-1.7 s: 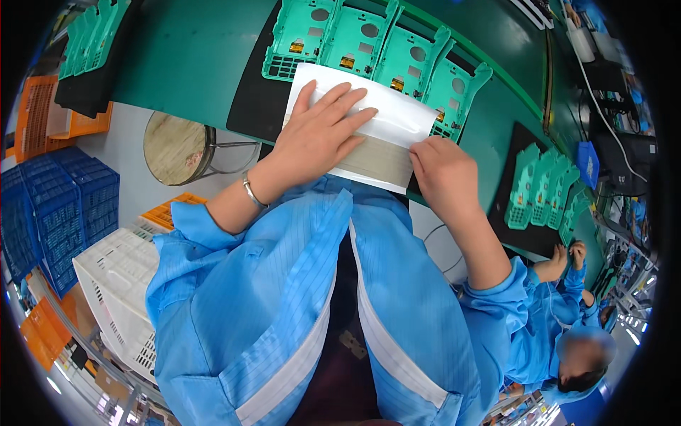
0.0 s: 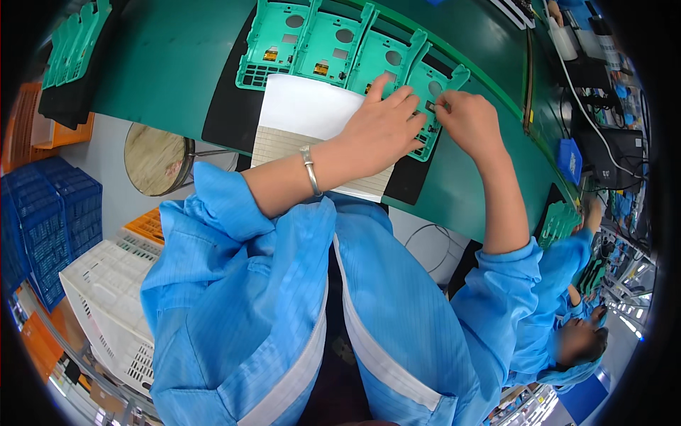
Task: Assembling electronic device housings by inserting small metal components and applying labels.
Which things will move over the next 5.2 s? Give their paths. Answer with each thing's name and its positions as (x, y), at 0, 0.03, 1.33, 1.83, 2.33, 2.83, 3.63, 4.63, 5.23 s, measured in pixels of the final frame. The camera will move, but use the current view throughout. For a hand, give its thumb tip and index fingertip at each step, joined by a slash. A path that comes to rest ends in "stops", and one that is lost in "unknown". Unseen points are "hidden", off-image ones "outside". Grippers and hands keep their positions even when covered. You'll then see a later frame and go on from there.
left hand: (416, 146)/(423, 124) (416, 144)/(423, 124) (364, 104)/(364, 97) (369, 117)/(373, 113) (368, 118)/(371, 111) (367, 110)/(371, 96) (399, 142)/(407, 130) (409, 156)/(415, 141) (407, 154)/(418, 140)
right hand: (444, 109)/(445, 107) (444, 108)/(445, 108) (409, 92)/(410, 89) (401, 76)/(403, 79) (398, 74)/(400, 74) (397, 109)/(397, 94) (419, 137)/(423, 132) (438, 108)/(439, 104) (441, 105)/(440, 102)

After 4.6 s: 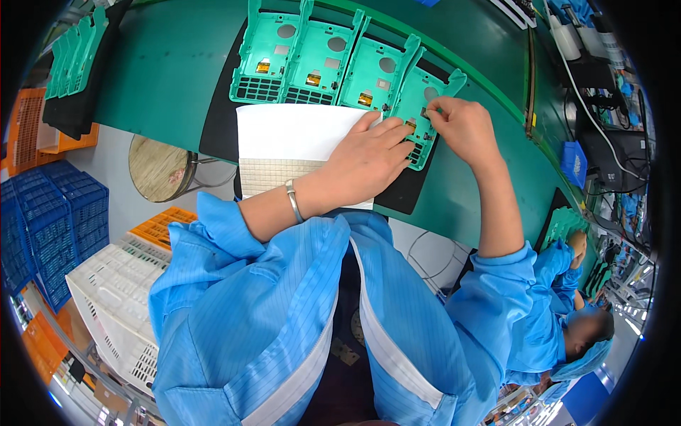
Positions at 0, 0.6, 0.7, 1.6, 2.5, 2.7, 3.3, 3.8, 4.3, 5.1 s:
left hand: (404, 164)/(411, 149) (402, 162)/(413, 148) (390, 159)/(405, 145) (325, 184)/(340, 165) (332, 184)/(345, 165) (332, 185)/(345, 166) (329, 181)/(346, 166) (331, 184)/(350, 166) (335, 184)/(350, 165) (320, 182)/(337, 162)
right hand: (435, 114)/(436, 109) (437, 110)/(436, 107) (445, 111)/(444, 104) (372, 164)/(373, 162) (346, 61)/(352, 63) (350, 62)/(355, 63) (363, 168)/(365, 164) (340, 91)/(344, 88) (294, 46)/(301, 45) (327, 44)/(328, 32)

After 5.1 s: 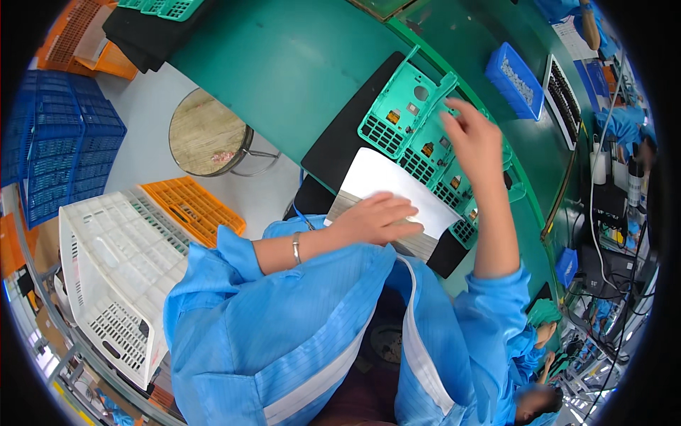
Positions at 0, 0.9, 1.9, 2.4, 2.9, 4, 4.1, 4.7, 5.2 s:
white sheet of grey stickers: (392, 200) (364, 204) (377, 156) (392, 123) (377, 127) (458, 134) (468, 163) (426, 230) (420, 224)
black mat with four green housings: (436, 160) (450, 182) (515, 264) (528, 279) stops
black mat with four green housings: outside outside outside outside outside (358, 102) (374, 130) (407, 153) (407, 153)
left hand: (391, 229)/(415, 220) (353, 174)/(356, 125) (341, 119)/(343, 112) (248, 48)/(249, 34) (155, 23)/(151, 28) (346, 209)/(359, 183) (368, 236)/(382, 225) (404, 235)/(430, 224) (395, 242)/(420, 233)
right hand: (449, 121)/(451, 109) (482, 217)/(486, 206) (546, 290)/(553, 283) (423, 159)/(432, 138) (411, 157)/(421, 139) (476, 166)/(474, 143) (484, 197)/(486, 178) (442, 246)/(442, 236) (440, 252)/(444, 250)

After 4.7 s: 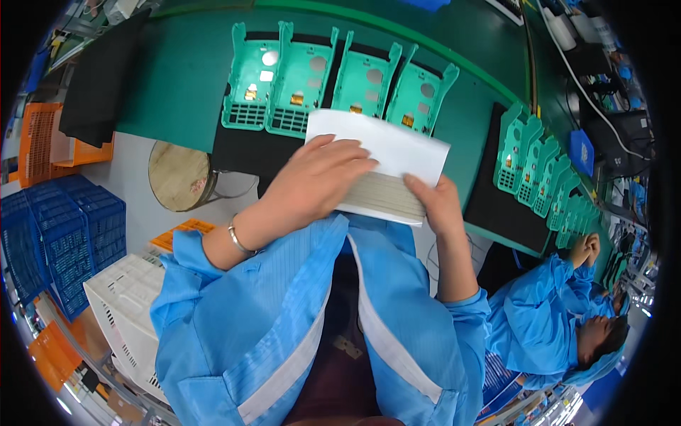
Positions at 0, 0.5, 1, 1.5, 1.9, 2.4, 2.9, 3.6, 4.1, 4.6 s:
left hand: (345, 179)/(362, 154) (357, 192)/(377, 171) (361, 189)/(374, 169) (361, 190)/(372, 172) (360, 190)/(376, 171) (359, 190)/(377, 172) (361, 188)/(375, 177) (363, 189)/(376, 177) stops
right hand: (411, 176)/(411, 167) (411, 183)/(414, 179) (412, 181)/(415, 180) (435, 117)/(439, 113) (434, 106)/(436, 107) (433, 108)/(434, 104) (405, 182)/(408, 179) (401, 127)/(403, 124) (381, 92)/(388, 92) (385, 93)/(388, 92)

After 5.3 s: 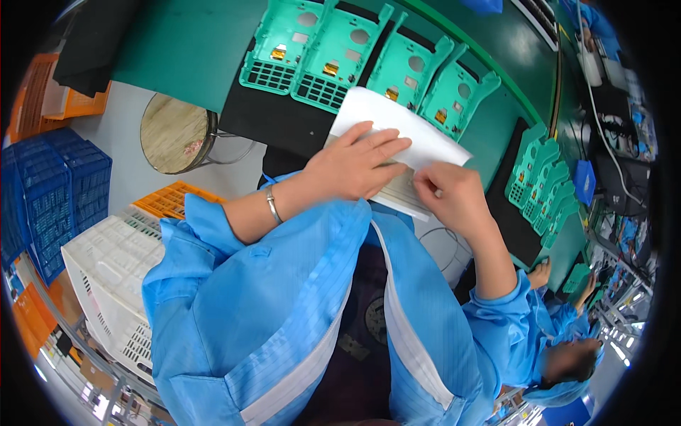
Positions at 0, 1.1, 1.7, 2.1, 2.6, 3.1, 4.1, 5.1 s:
white sheet of grey stickers: (396, 149) (388, 150) (390, 152) (382, 151) (374, 141) (367, 138) (389, 138) outside
left hand: (383, 177)/(401, 167) (385, 184)/(397, 169) (380, 178)/(391, 169) (380, 178)/(398, 169) (390, 180)/(397, 170) (391, 173)/(396, 168) (368, 154)/(383, 115) (271, 5)/outside
right hand: (424, 175)/(427, 174) (371, 59)/(375, 56) (416, 171)/(419, 170) (421, 149)/(420, 144) (317, 34)/(323, 36) (318, 36)/(325, 38) (403, 43)/(400, 35) outside

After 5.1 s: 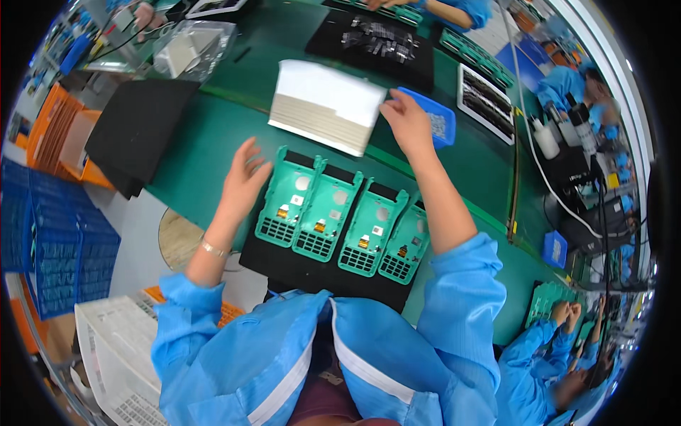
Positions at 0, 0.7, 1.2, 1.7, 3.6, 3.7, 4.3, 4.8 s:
white sheet of grey stickers: (327, 106) (308, 122) stops
handful of small grey parts: hidden (373, 97) (369, 94) hidden (366, 246) (367, 246) hidden hidden
left hand: (266, 167)/(251, 140) (272, 163)/(274, 141) (339, 70)/(348, 70) (328, 165)/(353, 172) (355, 221)/(382, 220) (356, 222)/(383, 221) (372, 242)/(383, 235) (369, 245)/(380, 238)
right hand: (386, 108)/(389, 99) (382, 102)/(382, 100) (375, 89)/(372, 90) (340, 211)/(337, 200) (377, 272)/(379, 268) (377, 272)/(379, 268) (443, 250)/(443, 247) (442, 244)/(444, 248)

